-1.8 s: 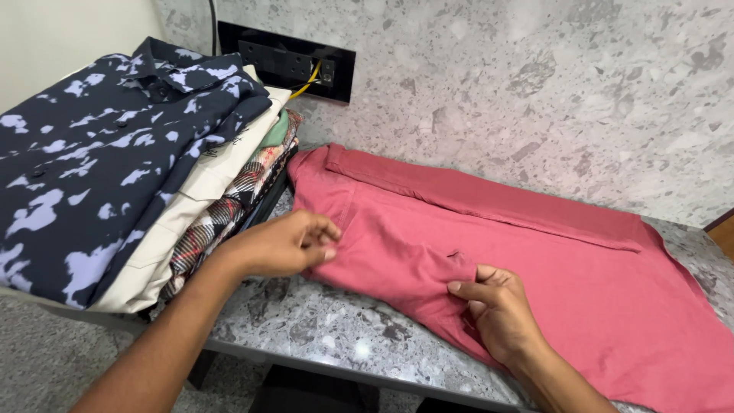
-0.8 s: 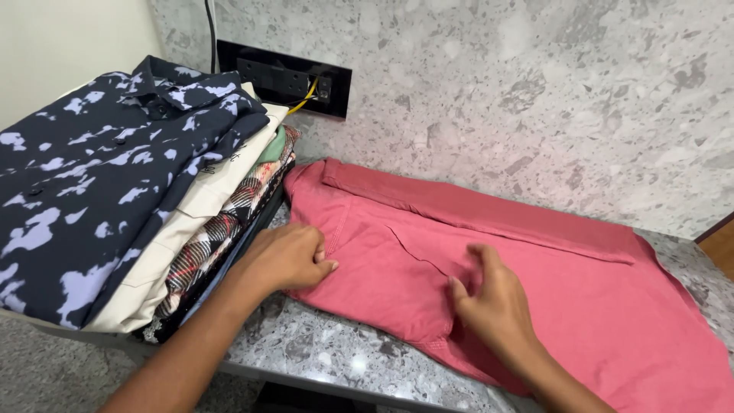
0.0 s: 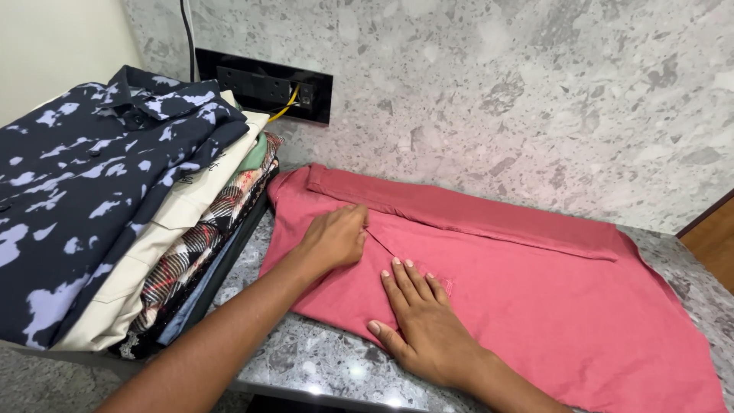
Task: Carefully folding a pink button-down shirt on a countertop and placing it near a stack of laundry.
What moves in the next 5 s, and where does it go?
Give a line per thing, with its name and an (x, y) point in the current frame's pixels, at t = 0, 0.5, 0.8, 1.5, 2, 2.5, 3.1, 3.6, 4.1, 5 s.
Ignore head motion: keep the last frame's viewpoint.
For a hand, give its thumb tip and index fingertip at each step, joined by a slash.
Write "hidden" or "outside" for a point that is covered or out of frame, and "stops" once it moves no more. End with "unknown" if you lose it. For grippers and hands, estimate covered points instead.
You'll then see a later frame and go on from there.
pink button-down shirt: (484, 282) (489, 282) (491, 285) (513, 246) (513, 246) (513, 246) (513, 246) (513, 246) (513, 246) (487, 283)
left hand: (363, 233)/(355, 222) (367, 225)/(373, 214) (376, 268)/(382, 266) (370, 290)/(376, 283) (378, 291)/(378, 286) (443, 257)/(431, 227) unknown
right hand: (373, 325)/(390, 273) (373, 322)/(389, 271) (406, 355)/(401, 301) (430, 358)/(407, 319) (430, 338)/(408, 316) (426, 334)/(406, 315) (416, 316)/(404, 306) (418, 320)/(401, 305) (418, 327)/(402, 313) (441, 367)/(420, 323)

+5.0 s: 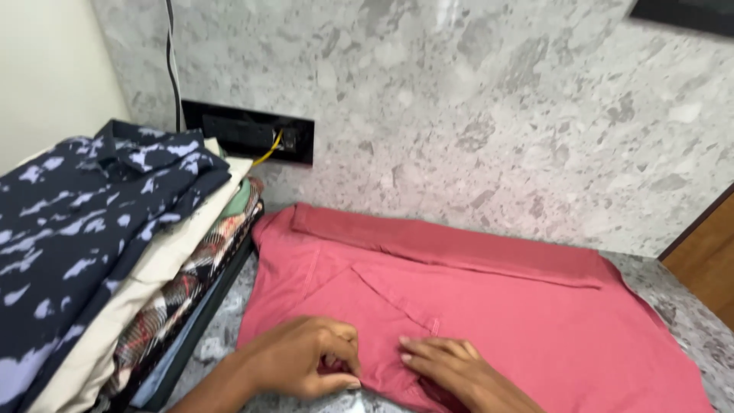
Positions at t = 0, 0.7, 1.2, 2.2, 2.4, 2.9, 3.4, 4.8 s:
pink button-down shirt: (463, 313) (453, 307) (458, 315) (450, 273) (451, 274) (450, 272) (457, 270) (456, 309)
left hand: (351, 392)/(351, 373) (360, 364)/(339, 354) (316, 367)/(329, 350) (331, 253)/(322, 248) (332, 249)/(322, 250) (343, 245)/(328, 231) (433, 292)/(429, 257) (406, 256)/(386, 227)
right hand: (431, 399)/(409, 355) outside/(622, 392) outside (621, 300)/(625, 307) (624, 297)/(630, 298) (600, 287)/(619, 281) (478, 298)/(488, 264) (542, 272)/(569, 261)

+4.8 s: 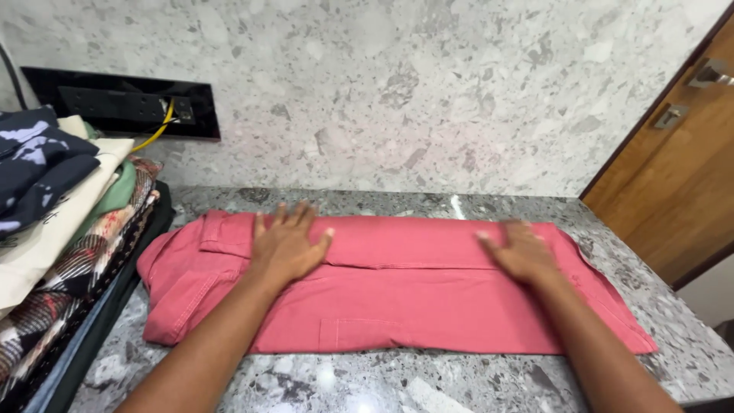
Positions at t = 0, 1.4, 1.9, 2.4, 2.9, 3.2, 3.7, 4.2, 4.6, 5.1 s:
pink button-down shirt: (390, 285) (388, 290) (385, 292) (401, 287) (405, 291) (386, 288) (352, 292) (353, 289) (361, 280) (365, 291)
left hand: (334, 234)/(312, 204) (320, 226)/(307, 201) (306, 217)/(295, 200) (239, 223)/(231, 212) (254, 217)/(254, 203) (429, 244)/(433, 231) (536, 250)/(531, 225) (557, 254)/(560, 233) (548, 223)/(563, 206) (411, 234)/(431, 234)
right hand: (475, 232)/(502, 217) (533, 239)/(558, 223) (575, 226)/(580, 219) (494, 241)/(512, 218) (502, 241)/(521, 223) (527, 269)/(548, 246) (621, 326)/(665, 361) (611, 339)/(646, 351) (625, 284)/(637, 285) (479, 344)/(461, 308)

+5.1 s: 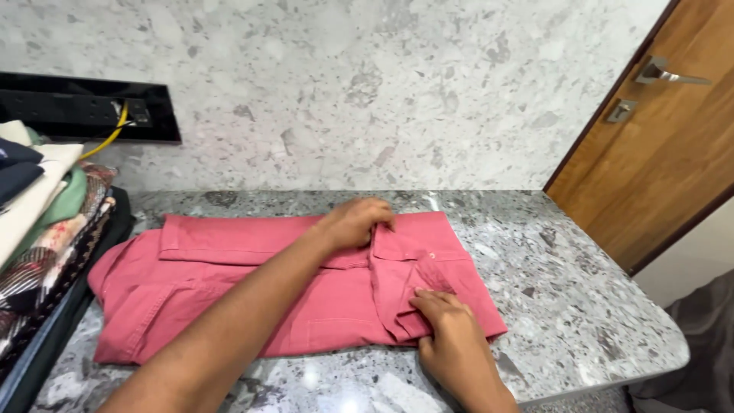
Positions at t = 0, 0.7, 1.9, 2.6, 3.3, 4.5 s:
pink button-down shirt: (321, 287) (380, 296) (389, 298) (391, 298) (385, 296) (371, 295)
left hand: (369, 228)/(389, 227) (453, 233)/(459, 230) (449, 233)/(464, 236) (474, 248)/(469, 243) (441, 227)/(466, 225) (394, 204)/(402, 203)
right hand: (432, 334)/(414, 299) (524, 324)/(511, 288) (468, 304)/(481, 279) (497, 352)/(490, 318) (511, 285)/(511, 285) (473, 296)/(468, 292)

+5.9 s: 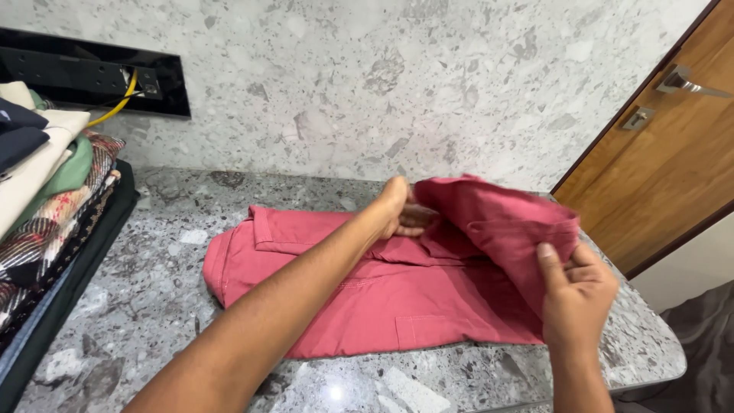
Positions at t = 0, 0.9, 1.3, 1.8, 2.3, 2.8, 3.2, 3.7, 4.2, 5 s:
pink button-down shirt: (396, 281) (380, 281) (371, 281) (367, 284) (357, 281) (347, 279) (349, 281) (336, 259) (321, 259) (328, 256)
left hand: (412, 190)/(432, 205) (390, 192)/(377, 193) (330, 210)/(326, 215) (280, 218)/(278, 220) (275, 202)/(274, 192) (355, 254)/(341, 221) (298, 234)/(254, 206) (344, 240)/(328, 208) (292, 252)/(284, 211) (360, 232)/(359, 203)
right hand: (543, 247)/(540, 240) (433, 306)/(425, 285) (365, 341)/(349, 315) (295, 363)/(276, 340) (321, 344)/(288, 311) (364, 247)/(379, 216) (384, 244)/(410, 215) (381, 223)/(412, 201) (396, 205)/(420, 197) (379, 226)/(402, 202)

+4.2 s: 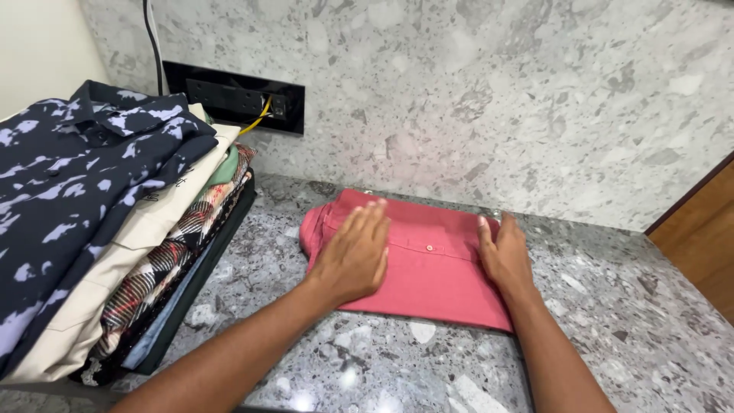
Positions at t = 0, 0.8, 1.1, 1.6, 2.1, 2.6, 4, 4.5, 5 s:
pink button-down shirt: (411, 259) (413, 260) (412, 262) (410, 293) (415, 290) (414, 282) (484, 79) (416, 285) (410, 290)
left hand: (386, 250)/(382, 213) (445, 241)/(444, 216) (440, 242)/(434, 216) (402, 209)/(394, 198) (411, 219)/(404, 196) (395, 200)/(397, 203) (416, 47)/(422, 38) (335, 226)/(350, 233) (362, 191)/(344, 186)
right hand: (481, 221)/(503, 216) (461, 239)/(483, 220) (494, 230)/(507, 232) (484, 248)/(501, 242) (492, 242)/(501, 243) (493, 227)/(490, 222) (573, 82)/(579, 60) (493, 270)/(477, 265) (454, 210)/(465, 201)

